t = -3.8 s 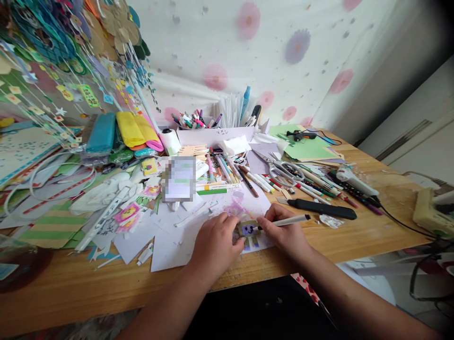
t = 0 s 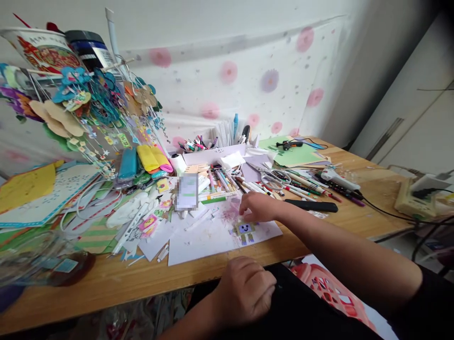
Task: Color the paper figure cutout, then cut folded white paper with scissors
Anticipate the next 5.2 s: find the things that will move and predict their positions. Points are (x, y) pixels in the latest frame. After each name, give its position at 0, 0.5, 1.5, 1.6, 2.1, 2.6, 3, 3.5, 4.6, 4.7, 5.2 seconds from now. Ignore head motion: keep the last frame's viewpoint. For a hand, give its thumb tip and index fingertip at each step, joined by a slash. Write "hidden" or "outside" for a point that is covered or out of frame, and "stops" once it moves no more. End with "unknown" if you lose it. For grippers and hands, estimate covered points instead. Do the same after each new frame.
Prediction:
purple-faced paper figure cutout: (245, 230) (202, 196) (162, 228) (162, 228) (162, 228) hidden hidden hidden hidden hidden hidden
folded white tissue paper: (232, 161) (232, 161) (232, 161) (232, 161) (232, 161) (232, 159) (232, 158) (232, 129) (226, 165) stops
left hand: (270, 286)/(278, 288) (274, 285)/(280, 285) (169, 284)/(202, 289) (233, 277)/(244, 274) (250, 179)/(253, 181) (225, 155)/(223, 154) (227, 152)/(229, 151) (216, 109)/(215, 105) (196, 142)/(194, 139) unknown
right hand: (245, 219)/(241, 217) (202, 185)/(201, 185) (164, 198)/(166, 196) (182, 187)/(181, 189) (256, 167)/(255, 172) (256, 172)/(254, 175) (256, 173)/(254, 177) (255, 172)/(254, 166) (208, 209)/(207, 211) (203, 209)/(204, 212) (224, 176)/(227, 184)

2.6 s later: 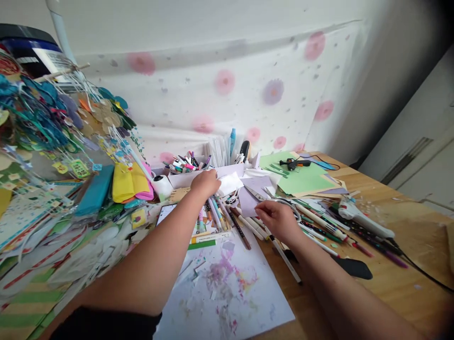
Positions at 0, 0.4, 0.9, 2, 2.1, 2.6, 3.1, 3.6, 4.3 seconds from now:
folded white tissue paper: (228, 184) (228, 184) (226, 155) (219, 195) stops
small clear plastic piece: hidden hidden hidden hidden hidden (203, 231) (209, 239) hidden hidden
left hand: (219, 182)/(217, 179) (222, 179)/(224, 176) (205, 131)/(205, 125) (179, 172)/(178, 166) unknown
right hand: (257, 211)/(254, 215) (258, 212)/(255, 216) (255, 210)/(255, 200) (190, 268)/(189, 270) (184, 266)/(185, 270) (211, 230)/(217, 236) (213, 228)/(214, 241) (263, 210)/(266, 212) (236, 183)/(236, 178)

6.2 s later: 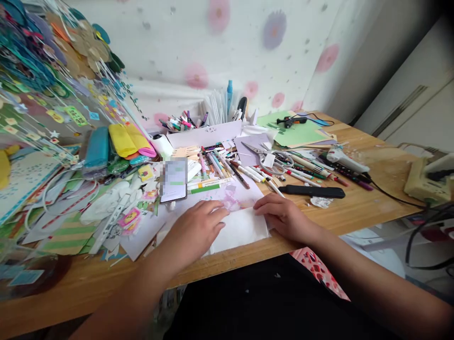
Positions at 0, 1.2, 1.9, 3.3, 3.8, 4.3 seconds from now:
folded white tissue paper: (234, 230) (242, 231) (236, 234) hidden (239, 208) hidden
left hand: (214, 228)/(223, 220) (240, 211)/(228, 221) (234, 205)/(228, 216) outside unknown
right hand: (266, 214)/(255, 220) (255, 189)/(256, 196) (249, 195)/(251, 199) unknown

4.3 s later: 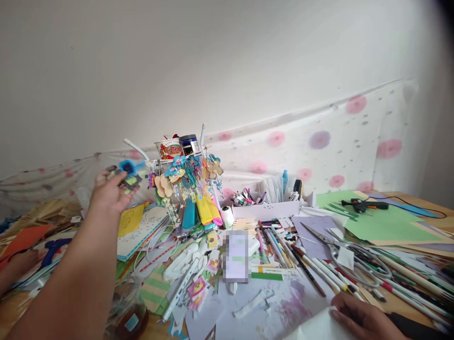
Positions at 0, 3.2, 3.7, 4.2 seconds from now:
blue and green paper figures: (128, 176) (197, 264) stops
green striped paper craft: hidden (146, 176) (136, 173) (144, 183)
left hand: (131, 176)/(124, 172) (136, 168)/(138, 170) (124, 161)/(125, 163) (134, 184)/(130, 183)

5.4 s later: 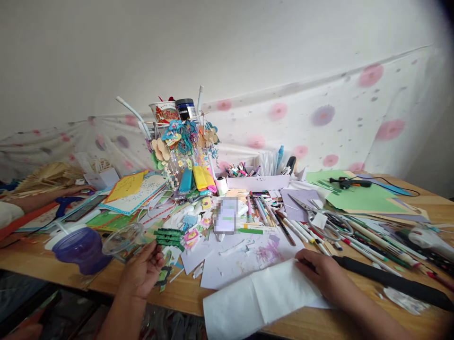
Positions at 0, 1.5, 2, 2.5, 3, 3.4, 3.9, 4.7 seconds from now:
folded white tissue paper: (259, 297) (265, 274) (281, 273) (282, 278) (271, 277) (277, 276) (275, 269) (271, 260)
green striped paper craft: (169, 237) (171, 256) (171, 256) (171, 256) (171, 256) (171, 256) (171, 256) hidden
left hand: (159, 244)/(154, 246) (235, 255)/(227, 263) (277, 254)/(277, 245) (292, 252)/(286, 256) (283, 258)/(269, 263) (293, 258)/(281, 259) (286, 251)/(276, 253) (283, 240)/(272, 245)
right hand: (297, 262)/(296, 268) (312, 257)/(315, 263) (306, 260)/(308, 260) (312, 253)/(312, 262) (310, 250)/(313, 259) (367, 247)/(358, 247) (321, 219)/(321, 212) (320, 217)/(321, 211)

